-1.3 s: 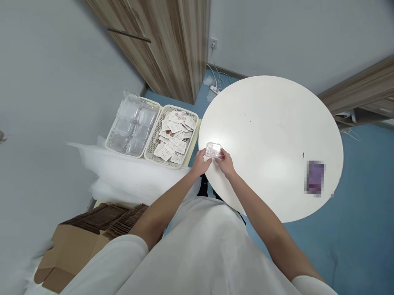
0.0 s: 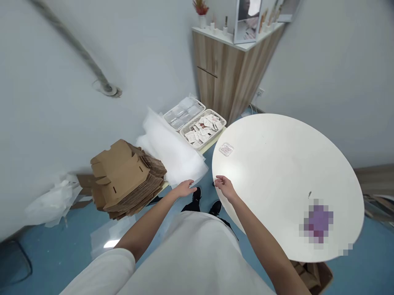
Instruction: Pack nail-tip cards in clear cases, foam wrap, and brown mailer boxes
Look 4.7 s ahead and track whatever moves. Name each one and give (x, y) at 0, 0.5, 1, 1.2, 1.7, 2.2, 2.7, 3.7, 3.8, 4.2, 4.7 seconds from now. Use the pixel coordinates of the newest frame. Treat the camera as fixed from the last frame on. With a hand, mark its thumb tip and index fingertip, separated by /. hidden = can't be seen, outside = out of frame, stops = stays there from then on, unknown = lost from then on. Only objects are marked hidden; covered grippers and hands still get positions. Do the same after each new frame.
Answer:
white foam wrap sheet: (174, 149) (174, 149) (168, 144) (163, 144) (164, 143) (227, 162) (261, 189) (262, 188) (261, 187) (256, 182) (256, 182)
left hand: (198, 189)/(196, 182) (183, 176)/(179, 164) (184, 176)/(180, 164) (184, 170)/(179, 160) (183, 166)/(186, 160) (213, 173)/(206, 163) (240, 187)/(238, 180) (243, 196)/(246, 185) (243, 196)/(246, 185) (225, 160)/(222, 149) (221, 151)/(222, 147)
right hand: (217, 183)/(216, 177) (187, 167)/(192, 159) (186, 154)/(194, 150) (180, 152)/(182, 154) (177, 151)/(182, 145) (242, 173)/(247, 173) (275, 211)/(281, 211) (266, 211)/(269, 203) (266, 211)/(269, 203) (249, 181)/(252, 176) (226, 158)/(230, 153)

